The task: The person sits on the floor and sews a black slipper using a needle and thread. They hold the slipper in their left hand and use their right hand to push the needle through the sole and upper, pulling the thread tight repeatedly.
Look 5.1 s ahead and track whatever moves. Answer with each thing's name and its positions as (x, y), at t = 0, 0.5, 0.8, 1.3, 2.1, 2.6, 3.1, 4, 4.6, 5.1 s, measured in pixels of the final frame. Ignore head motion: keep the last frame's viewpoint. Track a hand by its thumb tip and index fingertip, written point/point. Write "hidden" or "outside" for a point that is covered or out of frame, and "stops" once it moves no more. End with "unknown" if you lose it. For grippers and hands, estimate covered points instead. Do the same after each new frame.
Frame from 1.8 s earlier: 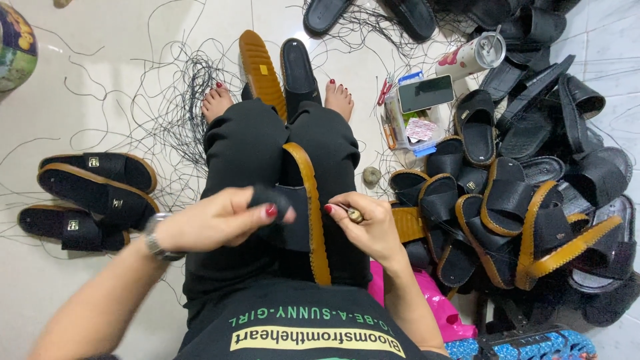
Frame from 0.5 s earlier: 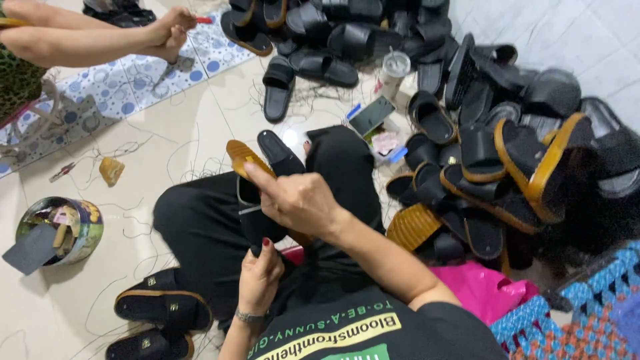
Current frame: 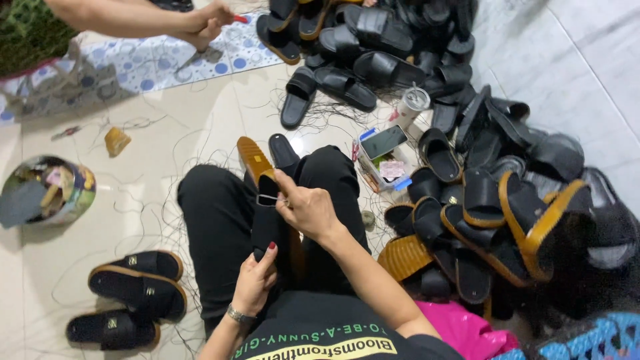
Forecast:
black slipper with tan sole: (274, 220) (273, 219) (275, 210) (268, 192) (263, 191) (271, 201) (273, 210) (277, 213) (280, 220) (274, 204)
wooden-handled sewing awl: (286, 202) (286, 199) (300, 206) hidden hidden hidden (314, 211) (312, 216) (302, 216) (293, 215)
left hand: (275, 247)/(258, 267) (270, 245)/(259, 264) (235, 257)/(239, 259) (264, 154)/(259, 172) (260, 151)/(257, 158) (270, 183)/(270, 165) (276, 191)/(275, 165) (287, 193)/(281, 168) (288, 192)/(279, 165) (271, 195)/(260, 180)
right hand: (283, 196)/(276, 172) (277, 196)/(275, 171) (286, 202)/(288, 176) (320, 162)/(320, 156) (324, 177)/(322, 164) (342, 204)/(327, 185) (313, 219)/(291, 203) (319, 226)/(292, 204) (308, 226)/(292, 207) (291, 221)/(291, 208)

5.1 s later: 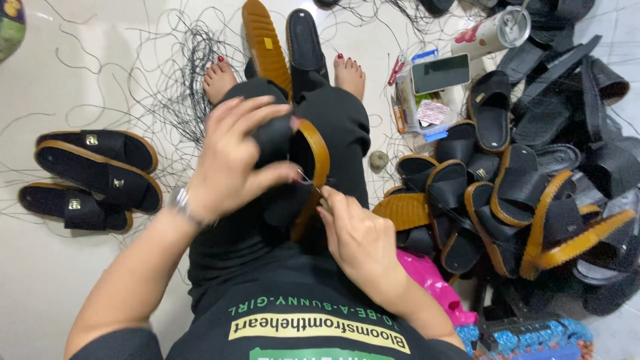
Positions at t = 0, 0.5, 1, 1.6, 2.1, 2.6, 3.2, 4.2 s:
wooden-handled sewing awl: (324, 202) (322, 207) (362, 235) (391, 230) (372, 225) (570, 255) (345, 217) (351, 197)
black sewing thread: hidden (298, 171) (337, 198) (332, 197) (337, 196) (265, 172) hidden hidden
left hand: (301, 168)/(289, 139) (286, 176)/(291, 168) (309, 208)/(281, 179) (290, 191)/(283, 154) (285, 185)/(284, 162) (97, 111)/(74, 120) (265, 187)/(229, 196) (270, 144)/(269, 162)
right hand: (321, 209)/(323, 190) (313, 211)/(322, 195) (358, 248)/(350, 209) (350, 240)/(353, 242) (363, 208)/(354, 175) (622, 251)/(604, 246) (321, 204)/(325, 191) (322, 187)/(325, 195)

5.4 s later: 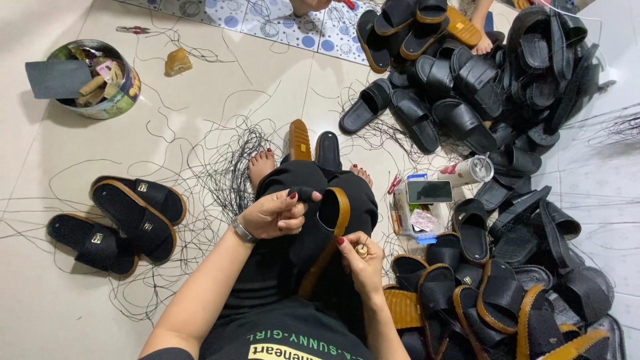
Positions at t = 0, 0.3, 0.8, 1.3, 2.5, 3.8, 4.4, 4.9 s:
wooden-handled sewing awl: (360, 250) (360, 249) (361, 248) (361, 248) (363, 256) (339, 253) (372, 282) (364, 261)
left hand: (296, 199)/(319, 196) (295, 197)/(317, 194) (294, 196)/(316, 194) (293, 195)/(315, 193) (341, 208)/(339, 191) (310, 227)/(303, 217) (325, 221)/(333, 215) (321, 216)/(322, 212)
right hand: (339, 239)/(342, 246) (338, 238)/(340, 245) (339, 238)/(340, 245) (339, 237)/(340, 244) (360, 266)/(347, 235) (333, 256)/(345, 243) (366, 294)/(361, 265) (358, 256)/(356, 253)

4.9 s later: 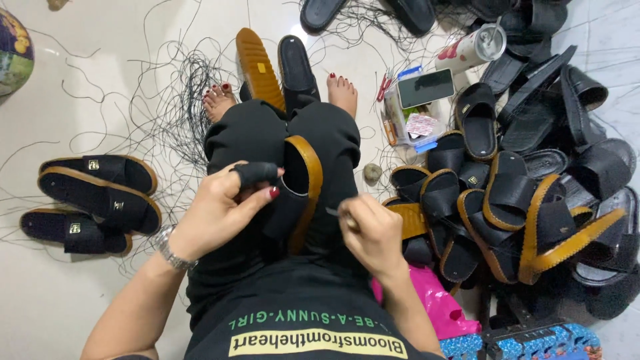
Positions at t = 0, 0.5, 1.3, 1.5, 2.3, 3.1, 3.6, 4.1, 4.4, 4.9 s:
wooden-handled sewing awl: (349, 218) (609, 232) (402, 215) (353, 212) (345, 208) (328, 211) (324, 214) (347, 229) (364, 240) (369, 225)
black sewing thread: (326, 205) (261, 180) (259, 170) (258, 168) hidden hidden (296, 183) (312, 199) (322, 208) (322, 213)
left hand: (278, 190)/(277, 184) (135, 145)/(121, 149) (239, 153)/(239, 175) (193, 119)/(165, 101) (319, 162)/(300, 144) (309, 170)/(276, 152) (275, 191)/(280, 185) (308, 206)/(269, 212) (283, 196)/(267, 162) (287, 199)/(284, 171)
right hand: (341, 212)/(337, 211) (601, 211)/(626, 212) (333, 217)/(324, 192) (347, 213)/(325, 194) (340, 220)/(323, 194) (324, 215)/(322, 195) (317, 216)/(319, 201) (364, 252)/(336, 208) (339, 242)/(342, 221) (355, 223)/(342, 213)

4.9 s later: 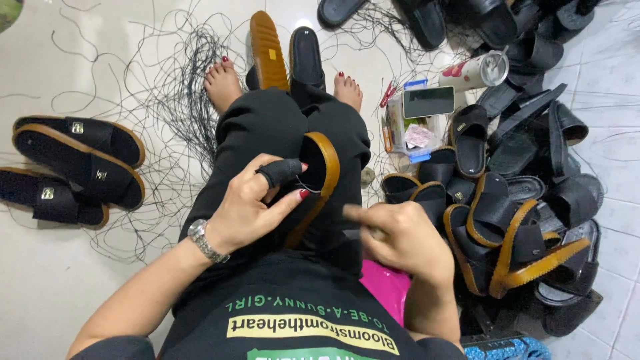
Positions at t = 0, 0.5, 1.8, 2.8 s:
black slipper with tan sole: (308, 192) (308, 192) (313, 200) (300, 214)
wooden-handled sewing awl: (376, 232) (627, 259) (341, 201) (318, 236)
black sewing thread: (333, 215) (273, 166) hidden hidden
left hand: (300, 197)/(302, 169) (134, 95)/(115, 105) (260, 231)/(236, 231) (254, 256)/(255, 257)
right hand: (362, 229)/(351, 217) (596, 242)/outside (315, 184)/(341, 149) (313, 238)/(325, 223)

